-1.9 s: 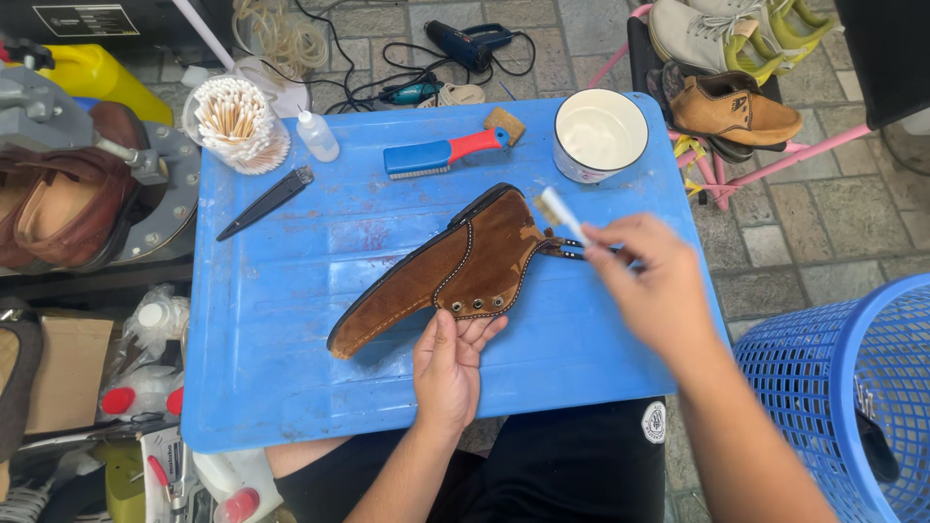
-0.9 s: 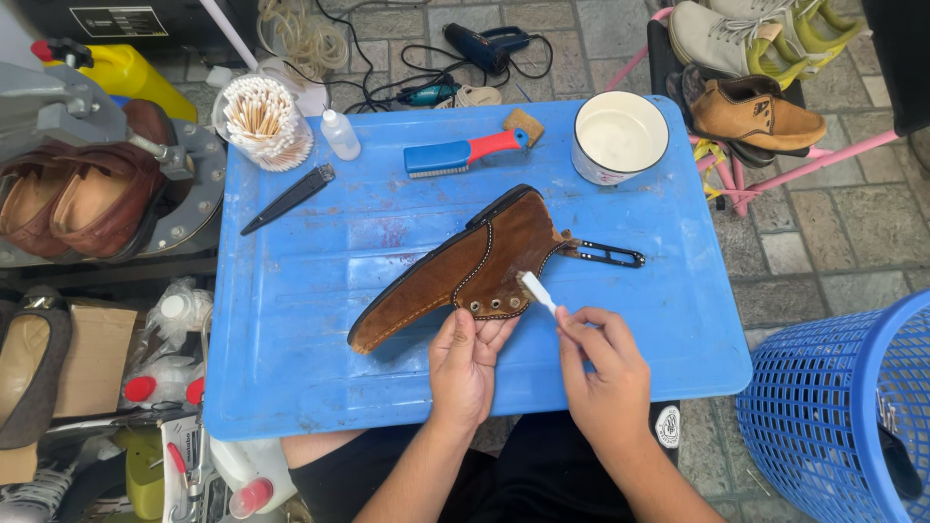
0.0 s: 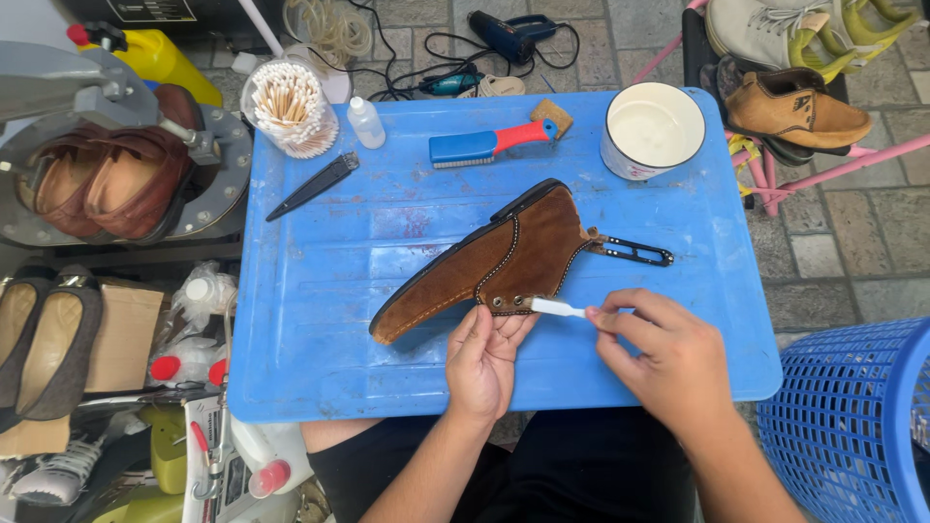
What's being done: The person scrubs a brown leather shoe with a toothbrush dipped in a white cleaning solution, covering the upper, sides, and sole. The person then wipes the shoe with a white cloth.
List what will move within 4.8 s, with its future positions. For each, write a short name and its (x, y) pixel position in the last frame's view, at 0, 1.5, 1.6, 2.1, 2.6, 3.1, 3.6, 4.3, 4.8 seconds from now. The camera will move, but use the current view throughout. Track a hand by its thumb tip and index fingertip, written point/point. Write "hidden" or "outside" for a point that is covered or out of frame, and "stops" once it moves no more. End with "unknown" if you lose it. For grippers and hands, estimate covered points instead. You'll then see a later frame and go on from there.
brown leather shoe: (488, 260) (494, 261) (492, 259) (496, 261) (498, 261) (497, 272) (502, 280) stops
white toothbrush: (573, 311) (544, 293) (531, 283) (552, 290) (580, 294) (692, 171) (696, 135) (611, 277) (545, 332)
left hand: (479, 310)/(513, 301) (492, 334)/(525, 284) (498, 338)/(526, 284) (497, 334)/(525, 286) (491, 311)/(527, 301) (471, 312)/(502, 303) (472, 326)/(508, 321) (488, 331)/(517, 315) (489, 323)/(519, 329)
right hand: (597, 330)/(591, 318) (568, 296)/(577, 293) (565, 296)/(559, 286) (587, 306)/(575, 294) (606, 313)/(599, 300) (710, 208)/(702, 184) (710, 166)/(707, 142) (625, 321)/(620, 304) (573, 372)/(566, 339)

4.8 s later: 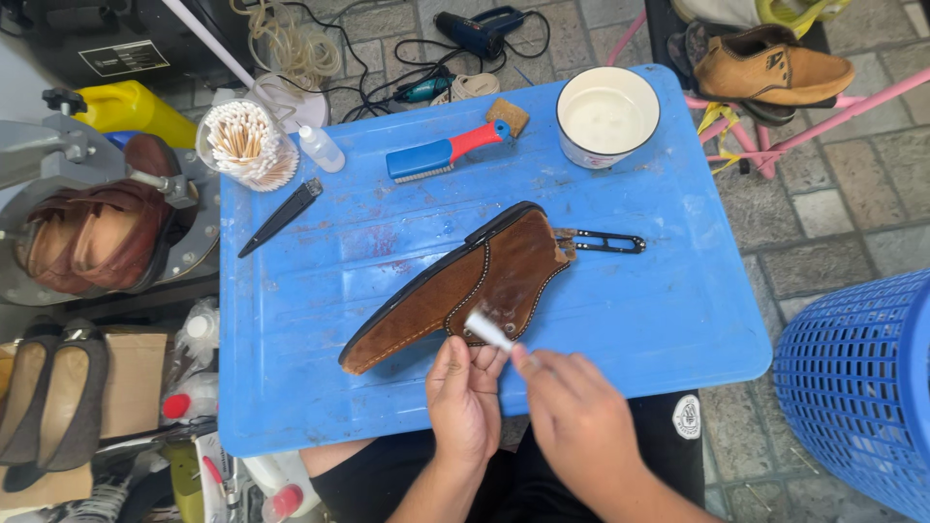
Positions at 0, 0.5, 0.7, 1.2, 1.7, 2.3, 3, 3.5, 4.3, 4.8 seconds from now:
brown leather shoe: (462, 288) (449, 290) (448, 275) (439, 260) (436, 273) (434, 264) (444, 257) stops
white toothbrush: (501, 340) (612, 239) (578, 243) (554, 308) (632, 124) (603, 140) (502, 344) (486, 365) (518, 365) (524, 353)
left hand: (451, 335)/(483, 338) (405, 313)/(436, 302) (398, 284)/(432, 279) (362, 237)/(395, 237) (465, 378)/(452, 352) (445, 374)/(415, 330) (446, 381)/(420, 335) (444, 380)/(417, 334) stops
right hand: (534, 377)/(522, 346) (602, 263)/(592, 244) (572, 267)/(557, 248) (548, 335)/(526, 320) (649, 151)/(649, 130) (633, 166)/(636, 158) (530, 363)/(516, 342) (520, 376)/(508, 361) (550, 367)/(542, 359) (557, 360)/(553, 349)

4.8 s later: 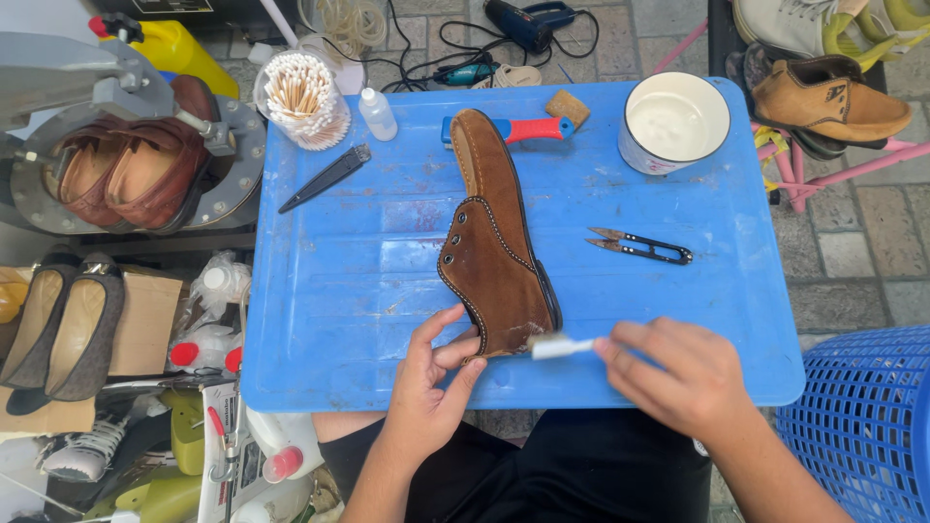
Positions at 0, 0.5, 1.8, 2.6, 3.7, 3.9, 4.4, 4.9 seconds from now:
white toothbrush: (575, 346) (579, 327) (679, 141) (593, 336) (547, 352) (543, 337) (550, 303) (543, 347)
left hand: (480, 366)/(459, 311) (479, 366)/(453, 310) (477, 366)/(462, 322) (481, 368)/(462, 323) (481, 366)/(461, 319) (481, 366)/(459, 317) (482, 366)/(456, 312) (480, 365)/(458, 340)
right hand: (608, 356)/(608, 345) (609, 338)/(615, 332) (719, 143)/(713, 142) (618, 343)/(618, 326) (585, 353)/(579, 343) (571, 350)/(570, 340) (587, 320)/(586, 315) (584, 346)/(578, 338)

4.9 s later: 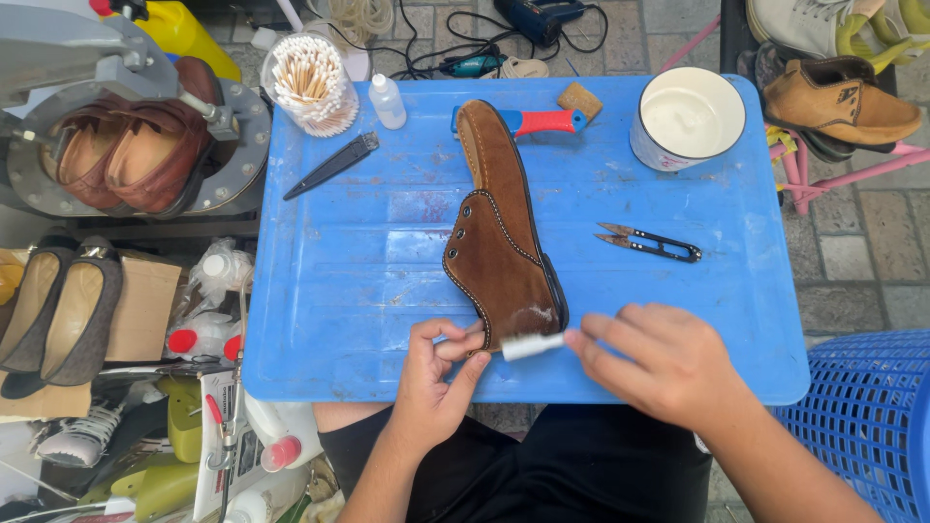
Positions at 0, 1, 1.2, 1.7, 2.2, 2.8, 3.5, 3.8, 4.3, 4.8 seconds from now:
white toothbrush: (549, 341) (719, 111) (703, 130) (755, 146) (543, 345) (543, 310) (528, 302) (531, 281) (550, 267) (560, 280)
left hand: (482, 358)/(461, 333) (476, 362)/(454, 317) (478, 362)/(450, 300) (484, 356)/(468, 288) (487, 357)/(476, 281) (480, 359)/(471, 280) (473, 359)/(464, 278) (475, 360)/(465, 279) (476, 362)/(458, 278) (477, 362)/(445, 279)
right hand: (591, 341)/(586, 333) (751, 139)/(738, 129) (738, 141)/(735, 132) (762, 179)/(773, 162) (584, 360)/(569, 339) (593, 335)/(571, 311) (572, 325)/(554, 300) (566, 298)/(567, 287) (583, 284)/(577, 270) (591, 293)/(579, 275)

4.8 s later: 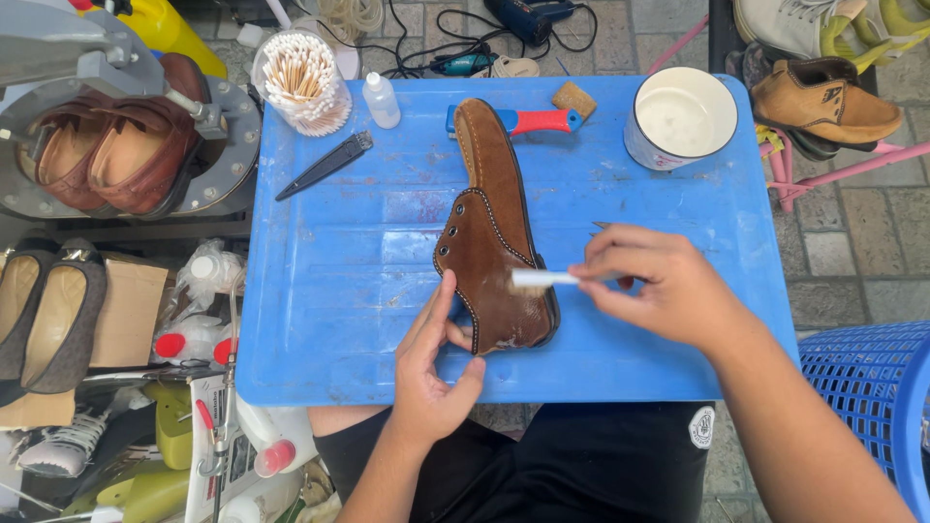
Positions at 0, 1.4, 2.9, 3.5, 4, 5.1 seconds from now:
brown leather shoe: (494, 234) (459, 216) (467, 220) (469, 222) (463, 221) (479, 234)
white toothbrush: (559, 278) (690, 150) (464, 334) (514, 252) (486, 270) (725, 133)
left hand: (477, 361)/(444, 277) (462, 318)/(395, 232) (472, 332)/(383, 236) (468, 332)/(388, 238) (462, 327)/(377, 239) (476, 348)/(420, 256)
right hand: (590, 290)/(578, 273) (710, 188)/(718, 161) (499, 357)/(477, 330) (537, 279)/(528, 257) (513, 293)/(508, 277) (751, 174)/(750, 147)

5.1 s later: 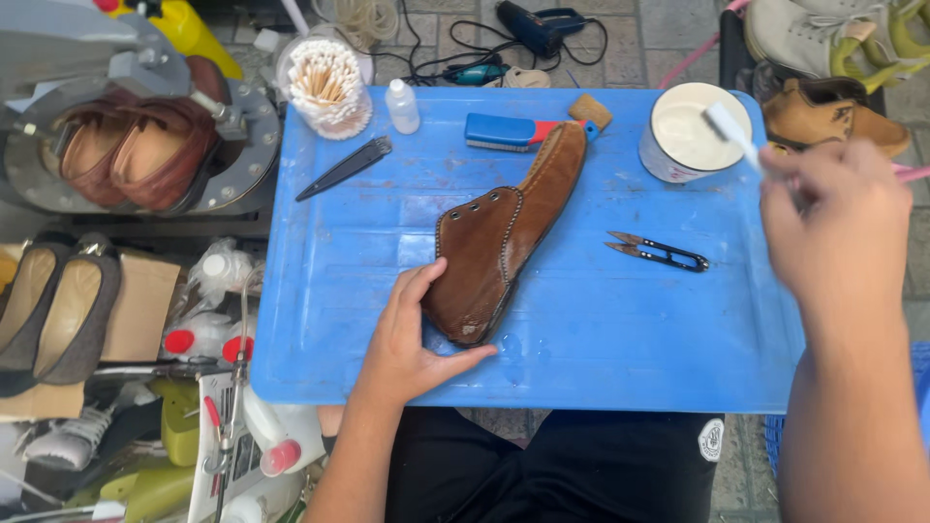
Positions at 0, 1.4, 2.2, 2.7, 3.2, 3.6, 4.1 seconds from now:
brown leather shoe: (500, 238) (507, 234) (509, 234) (508, 235) (500, 236) (495, 236) (512, 272)
white toothbrush: (745, 144) (506, 310) (499, 290) (474, 324) (502, 284) (521, 276) (734, 152)
left hand: (493, 351)/(442, 259) (500, 351)/(429, 251) (497, 351)/(426, 257) (498, 352)/(430, 259) (499, 356)/(428, 256) (491, 365)/(433, 251) (454, 349)/(476, 269)
right hand: (771, 185)/(771, 158) (543, 330)/(531, 309) (536, 326)/(514, 299) (524, 339)/(502, 313) (541, 295)/(536, 283) (556, 304)/(546, 284) (765, 171)/(754, 163)

